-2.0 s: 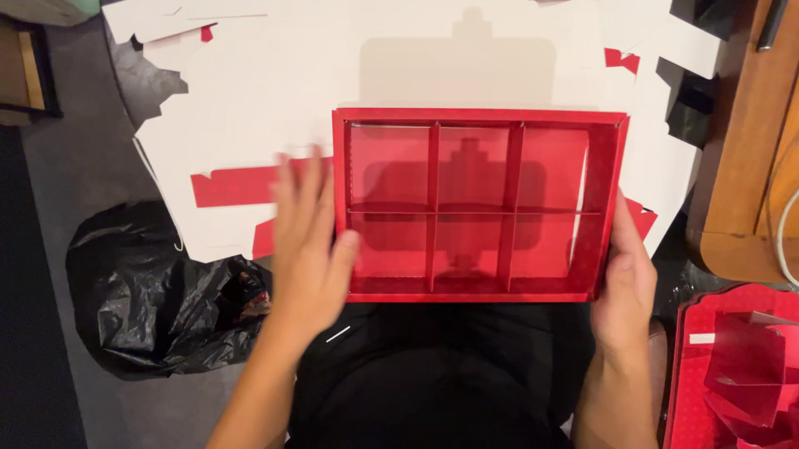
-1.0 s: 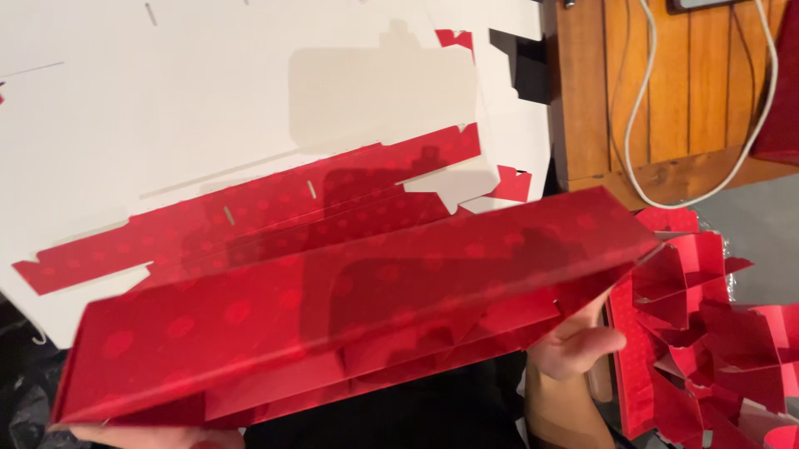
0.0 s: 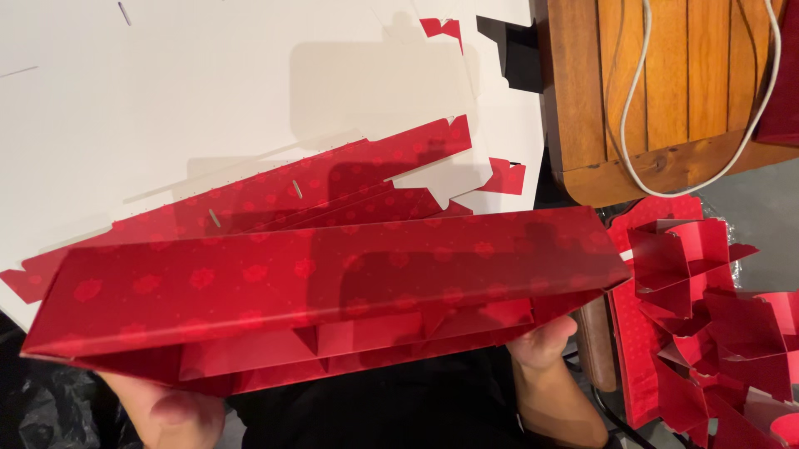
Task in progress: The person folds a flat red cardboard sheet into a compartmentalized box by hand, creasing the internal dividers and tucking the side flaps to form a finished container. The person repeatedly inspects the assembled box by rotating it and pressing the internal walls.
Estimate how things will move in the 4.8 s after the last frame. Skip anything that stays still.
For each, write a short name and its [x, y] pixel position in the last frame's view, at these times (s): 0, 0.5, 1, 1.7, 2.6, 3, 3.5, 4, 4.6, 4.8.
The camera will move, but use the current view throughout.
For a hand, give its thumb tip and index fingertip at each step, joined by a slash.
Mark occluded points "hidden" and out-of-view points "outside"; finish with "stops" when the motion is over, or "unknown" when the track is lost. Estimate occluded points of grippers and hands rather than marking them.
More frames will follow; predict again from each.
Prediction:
red cardboard box with dividers: [337, 299] [342, 244] [346, 256] [350, 262] [340, 292] [335, 305] [326, 306] [336, 264] [359, 176] [309, 139]
left hand: [160, 413]/[100, 294] [232, 306]/[98, 238] [469, 308]/[463, 284] [471, 307]/[466, 288] [450, 353]/[446, 318] [473, 352]/[455, 321] [467, 351]/[453, 314] [455, 334]/[452, 302] [299, 285]/[218, 215] [237, 214]/[176, 150]
right hand: [574, 324]/[529, 250] [552, 281]/[531, 222] [529, 294]/[510, 217] [543, 295]/[485, 242] [538, 336]/[487, 273] [542, 337]/[491, 277] [541, 334]/[493, 281] [522, 304]/[481, 256] [503, 236]/[481, 189] [469, 229]/[467, 186]

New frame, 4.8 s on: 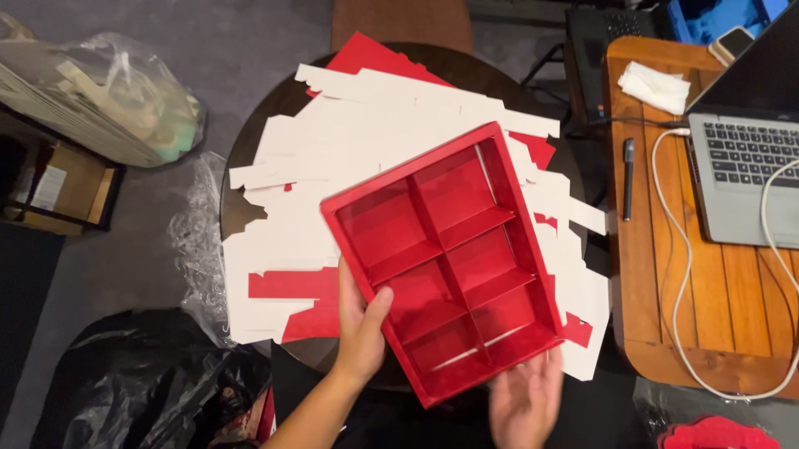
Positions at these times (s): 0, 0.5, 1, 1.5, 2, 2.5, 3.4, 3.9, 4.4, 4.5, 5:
red cardboard box with dividers: [447, 262] [451, 273] [464, 292] [453, 285] [459, 267] [512, 195] [433, 256] stops
left hand: [387, 293]/[360, 243] [386, 271]/[372, 219] [402, 277]/[387, 220] [389, 273]/[377, 220] [395, 251]/[387, 202] [429, 189]/[408, 121] [426, 376]/[422, 330] [417, 378]/[414, 339] [405, 351]/[397, 352] [405, 351]/[397, 351] [408, 356]/[404, 354]
right hand: [542, 368]/[545, 334] [550, 339]/[562, 315] [529, 292]/[517, 274] [541, 287]/[525, 269] [483, 336]/[500, 331] [525, 361]/[533, 332] [472, 364]/[467, 343] [462, 302]/[437, 274] [460, 298]/[434, 283] [458, 298]/[434, 283] [459, 305]/[436, 287]

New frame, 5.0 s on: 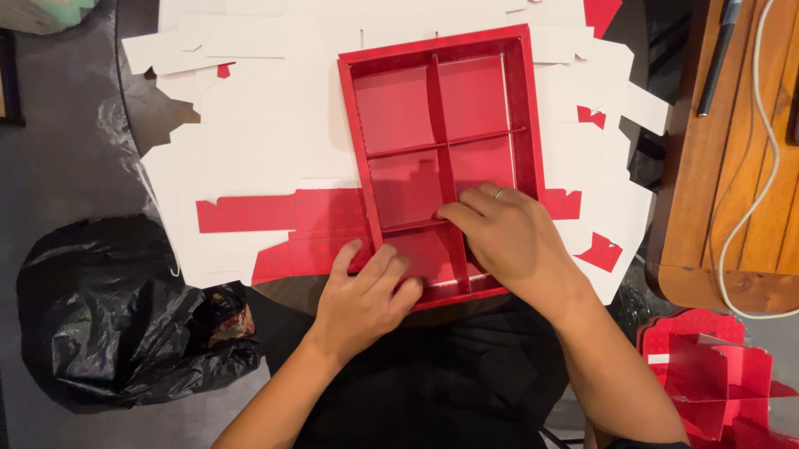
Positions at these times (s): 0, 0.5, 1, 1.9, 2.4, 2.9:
red cardboard box with dividers: [446, 172] [452, 187] [454, 191] [466, 187] [469, 189] [476, 191]
left hand: [411, 286]/[407, 285] [421, 306]/[413, 311] [419, 304]/[413, 305] [440, 321]/[437, 309] stops
right hand: [474, 230]/[447, 209] [478, 240]/[448, 219] [472, 239]/[447, 224] [472, 328]/[476, 313] [480, 315]/[455, 298] [495, 331]/[457, 301]

